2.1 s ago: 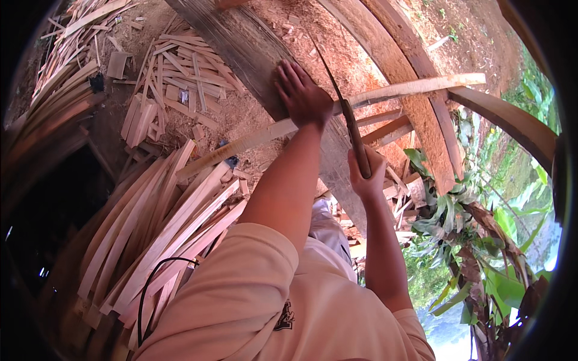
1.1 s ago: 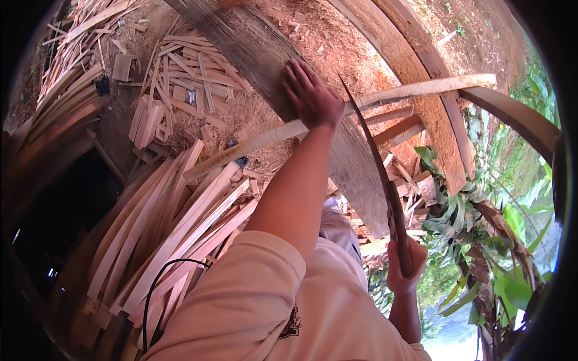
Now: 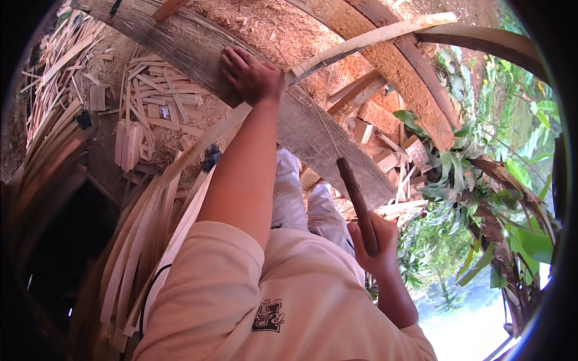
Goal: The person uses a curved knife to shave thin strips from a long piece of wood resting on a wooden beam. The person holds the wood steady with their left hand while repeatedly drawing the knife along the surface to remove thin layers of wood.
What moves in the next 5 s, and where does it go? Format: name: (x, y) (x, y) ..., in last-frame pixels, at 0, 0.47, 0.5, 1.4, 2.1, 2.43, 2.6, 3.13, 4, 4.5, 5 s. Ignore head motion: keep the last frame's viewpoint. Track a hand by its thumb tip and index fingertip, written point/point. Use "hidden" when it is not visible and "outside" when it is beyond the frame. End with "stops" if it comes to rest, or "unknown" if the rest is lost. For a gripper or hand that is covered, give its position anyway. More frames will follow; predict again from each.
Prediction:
hand saw with dark wooden handle: (343, 164) (306, 87) (302, 83) (343, 145) (306, 77) (318, 94) (318, 97) (347, 156) (329, 121) (300, 74) (351, 172)
left hand: (262, 62)/(233, 47) (271, 67)/(241, 51) (273, 69)/(244, 53) (265, 63)/(237, 48) (274, 69)/(242, 53) (269, 62)/(239, 47) (265, 62)/(235, 46) (262, 58)/(234, 43) (269, 61)/(240, 46) (271, 65)/(240, 49) (257, 57)/(230, 45)
right hand: (350, 225)/(361, 231) (325, 149)/(336, 166) (315, 139)/(326, 156) (358, 200)/(363, 208) (332, 121)/(340, 132) (331, 137)/(339, 147) (329, 139)/(336, 149) (357, 204)/(355, 199) (353, 178)/(358, 191) (322, 115)/(330, 129) (359, 212)/(358, 209)

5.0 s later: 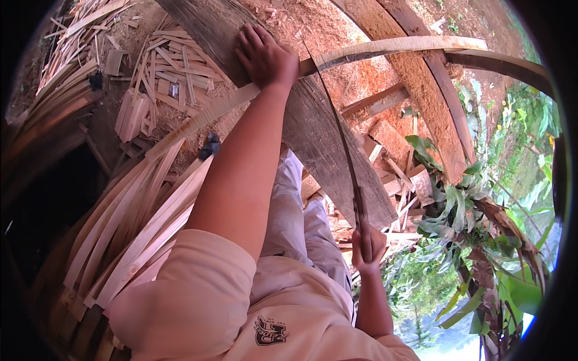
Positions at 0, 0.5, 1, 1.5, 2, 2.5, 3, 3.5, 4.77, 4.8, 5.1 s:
hand saw with dark wooden handle: (355, 185) (343, 108) (330, 76) (367, 194) (333, 89) (325, 76) (362, 201) (322, 61) (315, 54) (314, 55) (328, 88)
long pale wooden strip: (303, 68) (314, 69) (314, 70) (306, 66) (313, 69) (309, 67) (305, 68) (316, 77) (314, 75) (312, 75) (310, 72)
left hand: (279, 43)/(254, 24) (287, 46)/(259, 25) (288, 46)/(262, 26) (282, 41)/(255, 21) (290, 52)/(260, 29) (284, 46)/(257, 24) (283, 43)/(255, 25) (295, 56)/(267, 32) (291, 53)/(264, 30) (290, 54)/(263, 32) (286, 48)/(261, 27)
right hand: (355, 232)/(354, 228) (359, 174)/(366, 192) (339, 123)/(345, 137) (366, 266)/(368, 267) (347, 149)/(354, 166) (331, 131)/(338, 142) (358, 268)/(362, 276) (330, 112)/(338, 128) (324, 98)/(332, 114) (322, 100)/(330, 115) (334, 137)/(338, 143)

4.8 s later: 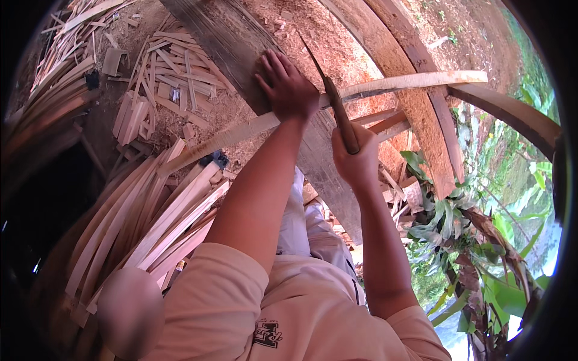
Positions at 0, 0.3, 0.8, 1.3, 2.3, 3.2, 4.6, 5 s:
hand saw with dark wooden handle: (331, 88) (338, 116) (366, 188) (327, 88) (336, 94) (378, 145) (345, 86) (342, 103)
left hand: (302, 77)/(277, 53) (298, 72)/(275, 48) (298, 72)/(274, 49) (301, 74)/(276, 54) (308, 76)/(283, 53) (298, 73)/(275, 51) (303, 75)/(279, 52) (292, 70)/(271, 49)
right hand: (335, 133)/(341, 147) (341, 162)/(344, 167) (367, 253)/(370, 261) (334, 137)/(340, 149) (341, 145)/(347, 160) (381, 209)/(384, 222) (351, 126)/(357, 140) (348, 155)/(351, 163)

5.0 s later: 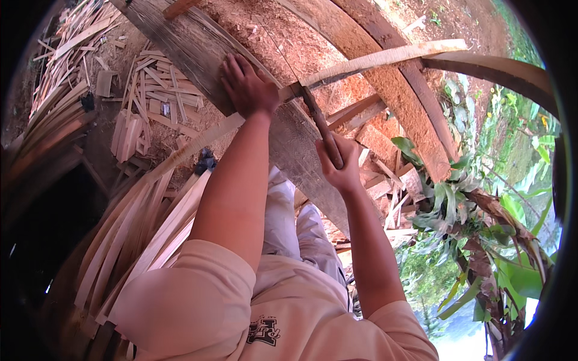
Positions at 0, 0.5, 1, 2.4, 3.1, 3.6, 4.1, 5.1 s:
hand saw with dark wooden handle: (306, 94) (324, 124) (319, 103) (358, 180) (301, 82) (307, 102) (324, 128) (295, 70)
right hand: (319, 145)/(325, 153) (342, 188)/(346, 199) (329, 153)/(331, 159) (370, 253)/(372, 258) (316, 121)/(323, 135) (316, 154)/(322, 161) (336, 183)/(343, 198) (309, 99)/(315, 107)

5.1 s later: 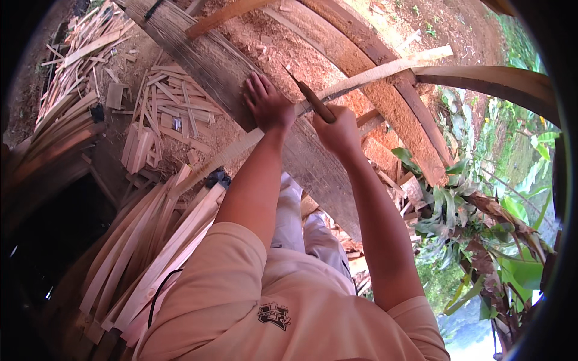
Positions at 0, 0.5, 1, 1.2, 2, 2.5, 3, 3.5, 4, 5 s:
hand saw with dark wooden handle: (306, 91) (319, 114) (357, 186) (354, 169) (315, 112) (317, 115) (358, 185) (338, 149) (320, 116) (330, 126)
right hand: (318, 116)/(324, 123) (330, 153)/(336, 159) (365, 238)/(369, 246) (365, 222)/(371, 234) (327, 154)/(334, 162) (325, 157)/(330, 160) (364, 237)/(369, 244) (349, 197)/(356, 210) (330, 157)/(337, 165) (348, 166)/(354, 178)

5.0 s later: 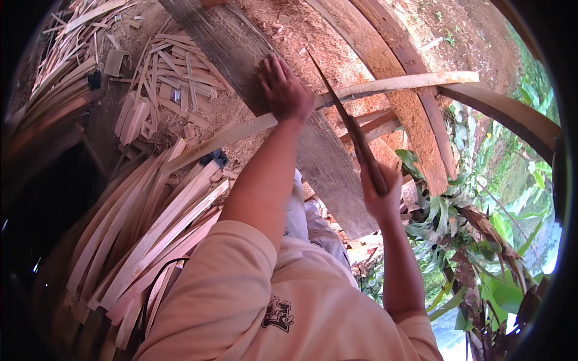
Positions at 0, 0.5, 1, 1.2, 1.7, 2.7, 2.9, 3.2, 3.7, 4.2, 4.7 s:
hand saw with dark wooden handle: (350, 124) (342, 118) (376, 194) (341, 100) (375, 195) (334, 104) (336, 107) (348, 137) (364, 182) (366, 202) (367, 230)
long pale wooden strip: (319, 102) (317, 102) (315, 99) (320, 101) (316, 94) (249, 139) (250, 138) (246, 126) (259, 141) (260, 149) (260, 149)
left hand: (297, 79)/(276, 55) (295, 79)/(278, 54) (294, 76)/(274, 53) (297, 74)/(277, 51) (293, 78)/(275, 55) (303, 79)/(277, 57) (305, 78)/(278, 56) (309, 89)/(284, 68) (315, 102)/(293, 82) (309, 99)/(284, 83) (309, 100)/(285, 82)
right hand: (363, 169)/(367, 181) (346, 158)/(350, 167) (381, 250)/(381, 257) (353, 141)/(356, 152) (381, 247)/(382, 256) (357, 154)/(362, 162) (356, 155)/(361, 164) (359, 185)/(363, 194) (363, 231)/(362, 241) (365, 259)/(366, 268) (365, 282)/(367, 294)

